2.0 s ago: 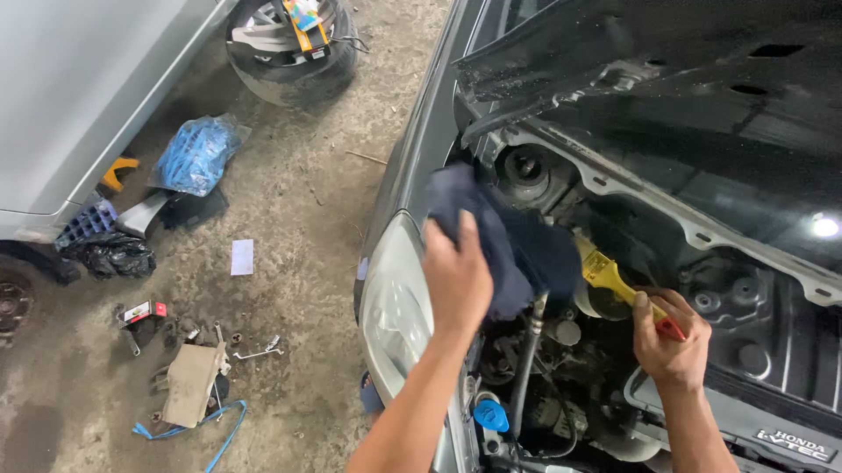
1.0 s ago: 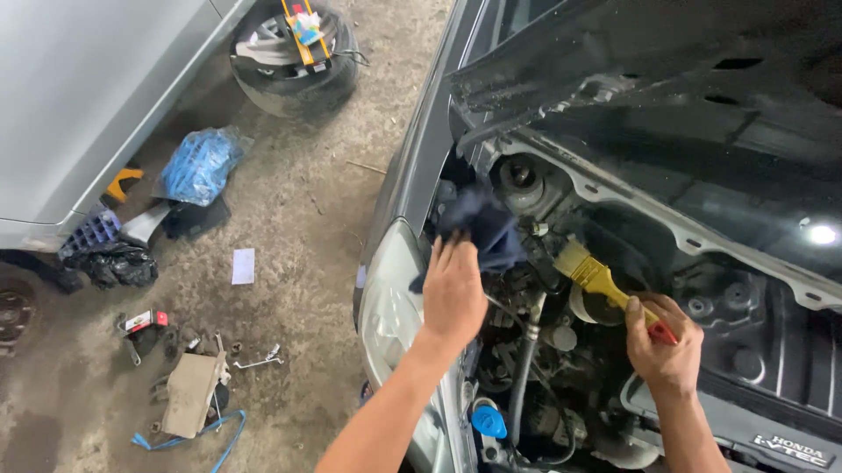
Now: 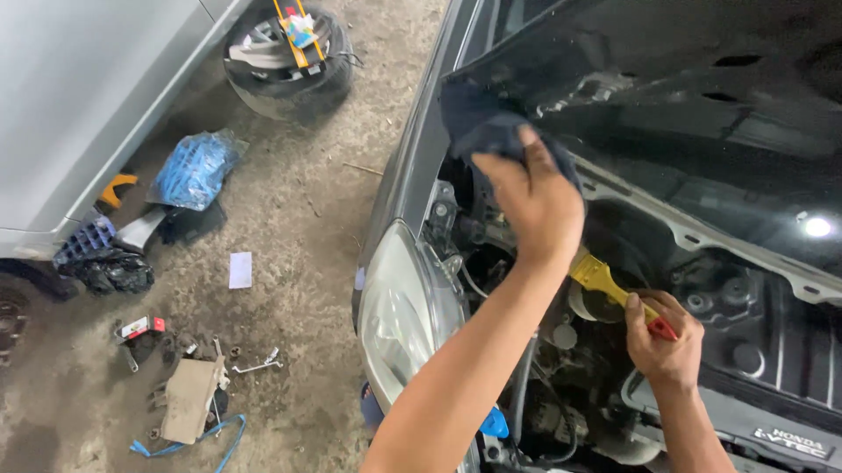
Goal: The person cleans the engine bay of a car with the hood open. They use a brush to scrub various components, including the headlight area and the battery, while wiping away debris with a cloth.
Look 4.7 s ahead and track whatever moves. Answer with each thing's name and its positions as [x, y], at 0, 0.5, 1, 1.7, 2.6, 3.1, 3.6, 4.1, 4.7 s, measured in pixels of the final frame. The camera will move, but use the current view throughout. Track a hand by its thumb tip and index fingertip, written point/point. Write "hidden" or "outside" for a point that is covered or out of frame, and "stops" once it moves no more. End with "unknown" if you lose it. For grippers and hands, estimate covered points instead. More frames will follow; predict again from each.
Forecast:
dark navy cloth: [493, 131] [509, 167] [463, 190] [465, 186] [454, 189] [447, 191] [448, 192] [446, 187] [459, 185]
yellow paintbrush with red tip: [613, 289] [610, 268] [532, 206] [553, 199] [507, 190] [513, 200] [529, 214] [502, 236] [571, 275]
left hand: [524, 137]/[520, 141] [494, 218]/[499, 199] [447, 230]/[444, 198] [451, 223]/[456, 196] [440, 220]/[424, 205] [438, 229]/[417, 203] [439, 231]/[420, 203] [445, 229]/[423, 203] [458, 225]/[456, 206]
right hand: [634, 296]/[629, 306] [632, 264]/[619, 248] [536, 227]/[534, 207] [557, 243]/[551, 209] [513, 213]/[507, 192] [513, 220]/[510, 203] [535, 224]/[530, 219] [498, 260]/[495, 240] [589, 289]/[578, 274]

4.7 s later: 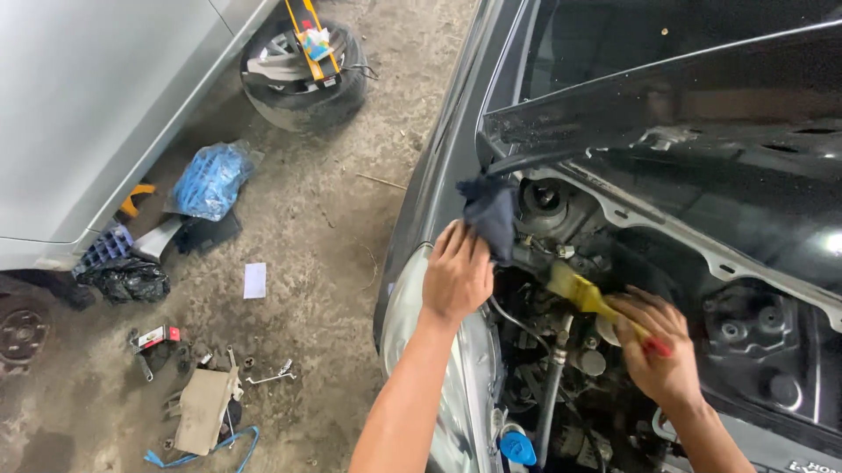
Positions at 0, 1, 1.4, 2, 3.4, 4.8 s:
dark navy cloth: [489, 214] [524, 246] [538, 244] [510, 222] [462, 267] [465, 263]
yellow paintbrush with red tip: [603, 305] [634, 305] [641, 309] [631, 305] [541, 277] [566, 285]
left hand: [488, 253]/[486, 235] [508, 259]/[522, 255] [572, 263]/[574, 317] [512, 280]/[529, 253] [488, 297]/[472, 297] [486, 294]/[472, 295]
right hand: [622, 320]/[609, 303] [660, 314]/[659, 327] [659, 313]/[655, 316] [657, 314]/[654, 315] [540, 288]/[542, 279] [579, 284]/[574, 282]

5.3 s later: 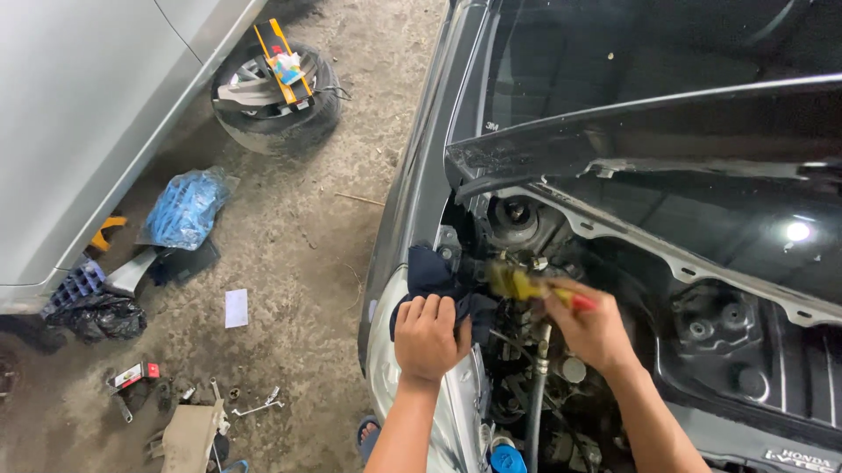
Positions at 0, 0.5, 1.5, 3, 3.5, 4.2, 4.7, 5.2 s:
dark navy cloth: [441, 284] [438, 286] [441, 287] [442, 284] [442, 287] [495, 285] [502, 284] [502, 280]
yellow paintbrush with red tip: [537, 288] [540, 297] [536, 291] [527, 284] [565, 336] [626, 347] stops
left hand: [465, 311]/[450, 313] [468, 314]/[449, 312] [463, 311]/[448, 309] [464, 311]/[450, 311] [461, 315]/[450, 316] [532, 305]/[524, 276] [548, 321]/[528, 285] [532, 306]/[525, 275]
right hand: [541, 301]/[539, 290] [542, 308]/[539, 298] [538, 299]/[535, 292] [526, 287]/[516, 285] [573, 352]/[573, 338] [654, 343]/[649, 358] [657, 341]/[651, 364] [657, 343]/[655, 371]

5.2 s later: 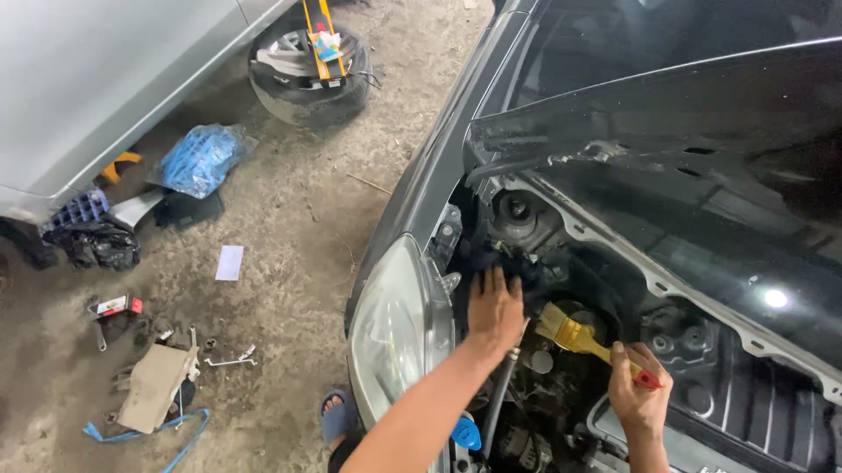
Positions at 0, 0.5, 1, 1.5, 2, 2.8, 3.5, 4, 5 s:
dark navy cloth: [492, 271] [492, 266] [493, 311] [452, 268] [452, 270] [455, 272] [452, 270] [454, 332] [352, 358]
yellow paintbrush with red tip: [593, 346] [592, 344] [594, 363] [605, 321] [552, 315] [524, 394] [516, 399] outside [479, 396]
left hand: [515, 299]/[514, 270] [505, 300]/[520, 284] [505, 364]/[517, 349] [445, 287]/[445, 268] [448, 284]/[445, 264] [447, 286]/[444, 267] [447, 280]/[444, 264] [437, 337]/[435, 320] [351, 359]/[352, 346]
right hand: [621, 345]/[615, 370] [618, 343]/[609, 363] [620, 354]/[608, 368] [643, 332]/[618, 322] [560, 311]/[556, 323] [531, 383]/[521, 395] [522, 386]/[511, 393] outside [487, 390]/[477, 417]

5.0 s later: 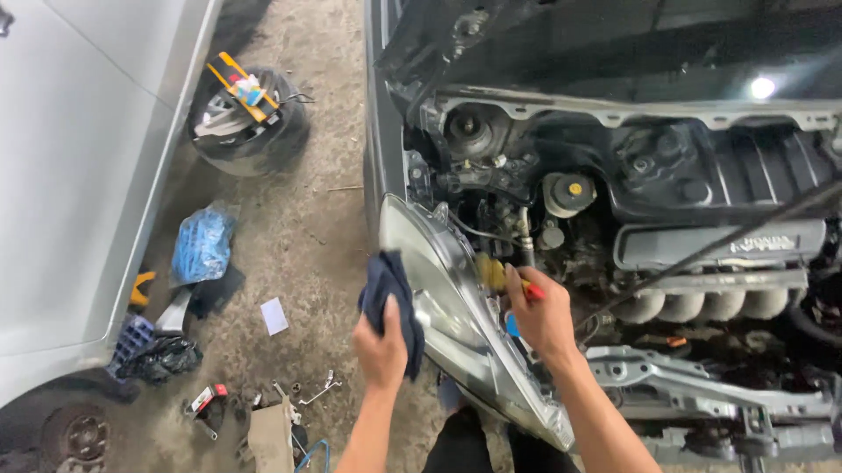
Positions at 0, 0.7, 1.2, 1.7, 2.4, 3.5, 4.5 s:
dark navy cloth: [392, 302] [461, 264] [460, 266] [458, 266] [469, 267] [478, 287] [476, 287]
yellow paintbrush with red tip: [507, 279] [512, 277] [518, 277] [522, 303] [520, 329] [538, 363] [553, 372]
left hand: [390, 301]/[388, 296] [459, 284]/[458, 264] [460, 290]/[454, 266] [461, 290]/[454, 265] [478, 292]/[462, 272] [501, 320]/[470, 300] [502, 319]/[468, 297]
right hand: [509, 270]/[514, 295] [503, 270]/[508, 286] [505, 277]/[514, 293] [518, 291]/[519, 296] [513, 333]/[515, 333] [541, 380]/[539, 363] [550, 382]/[546, 371]

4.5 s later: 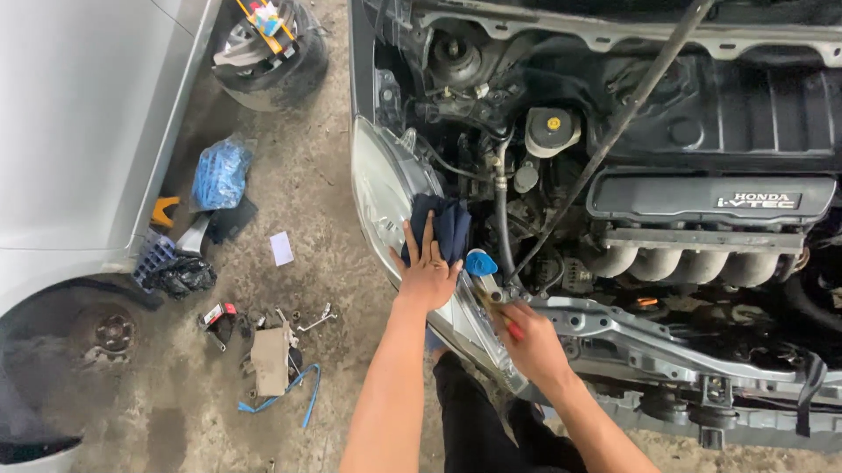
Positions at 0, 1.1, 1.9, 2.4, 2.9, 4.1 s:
dark navy cloth: [442, 227] [445, 233] [492, 294] [503, 298] [503, 306] [530, 325]
yellow paintbrush with red tip: [500, 315] [522, 331] [552, 330] [584, 326] [576, 331] [627, 338]
left hand: [462, 261]/[434, 238] [462, 263]/[440, 251] [497, 333]/[486, 312] [523, 324]/[503, 305] [517, 332]/[500, 320] [498, 351]/[513, 339]
right hand: [494, 325]/[493, 313] [522, 333]/[521, 331] [552, 332]/[555, 326] [579, 329]/[582, 321] [580, 338]/[583, 332] [625, 341]/[625, 338]

